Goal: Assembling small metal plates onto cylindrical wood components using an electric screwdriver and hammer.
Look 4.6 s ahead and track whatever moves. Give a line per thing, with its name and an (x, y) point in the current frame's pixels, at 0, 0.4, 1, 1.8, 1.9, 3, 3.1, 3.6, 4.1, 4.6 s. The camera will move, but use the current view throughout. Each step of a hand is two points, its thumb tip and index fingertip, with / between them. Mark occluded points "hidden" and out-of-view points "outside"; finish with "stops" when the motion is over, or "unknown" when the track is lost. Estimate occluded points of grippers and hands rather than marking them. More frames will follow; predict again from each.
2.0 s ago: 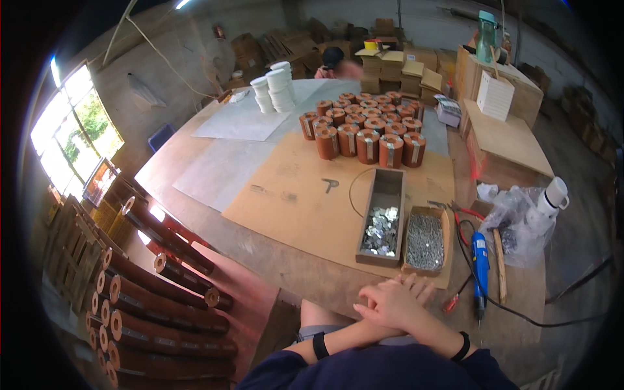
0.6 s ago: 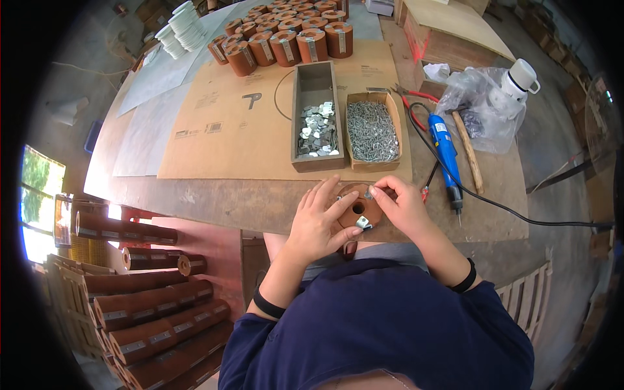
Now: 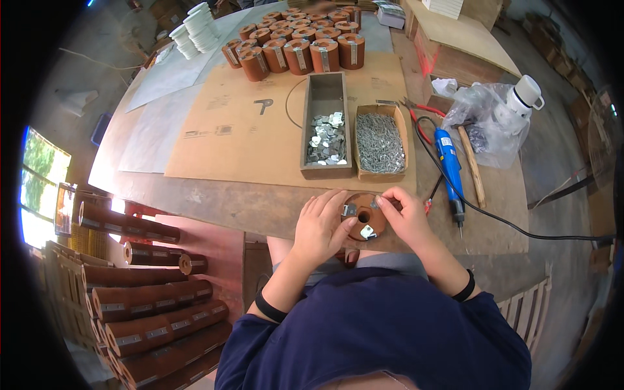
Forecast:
short brown wooden cylinder with metal plates: (364, 216) (365, 217) (374, 212) (376, 212) (376, 212) (375, 209) (376, 210) (367, 219) (363, 217) (361, 217)
left hand: (357, 225)/(346, 194) (364, 230)/(354, 200) (371, 214)/(361, 202) (369, 206)/(360, 204) (369, 207)/(359, 205) (362, 201)/(356, 197) (362, 201)/(356, 198) (350, 195)/(344, 196) (361, 235)/(351, 198) (364, 242)/(343, 202)

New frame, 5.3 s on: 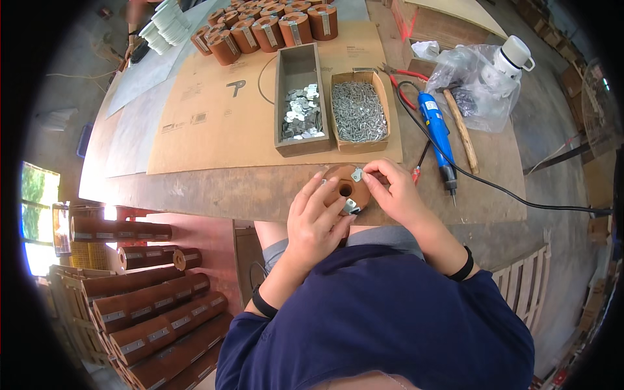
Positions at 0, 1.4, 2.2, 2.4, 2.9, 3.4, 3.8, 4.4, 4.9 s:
short brown wooden cylinder with metal plates: (346, 191) (345, 191) (346, 192) (345, 193) (347, 187) (305, 179) (224, 82) (245, 54) (250, 48)
left hand: (345, 216)/(343, 201) (332, 202)/(312, 176) (339, 202)/(325, 173) (344, 220)/(326, 179) (355, 220)/(346, 185) (312, 208)/(298, 182) (234, 94)/(216, 80) (255, 63)/(240, 48) (268, 140)/(252, 120)
right hand: (365, 178)/(367, 173) (360, 165)/(361, 163) (358, 167)/(360, 170) (364, 172)/(364, 169) (380, 170)/(377, 163) (388, 195)/(387, 189) (371, 199)/(373, 195) (369, 198)/(374, 200) (372, 196)/(374, 193)

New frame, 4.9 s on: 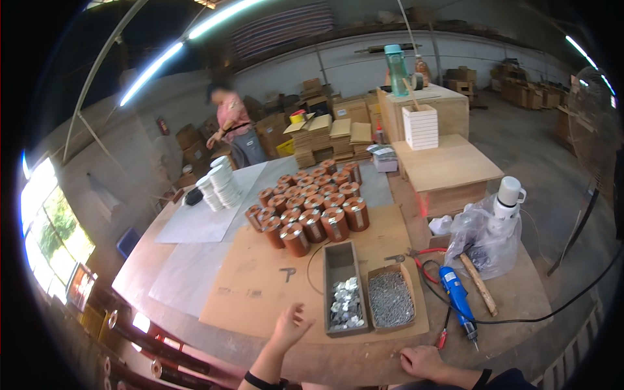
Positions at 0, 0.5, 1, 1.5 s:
left hand: (314, 321)/(300, 304) (330, 375)/(321, 372) outside outside
right hand: (404, 357)/(406, 355) (410, 346)/(409, 342) (414, 343)/(413, 339) (420, 343)/(418, 340)

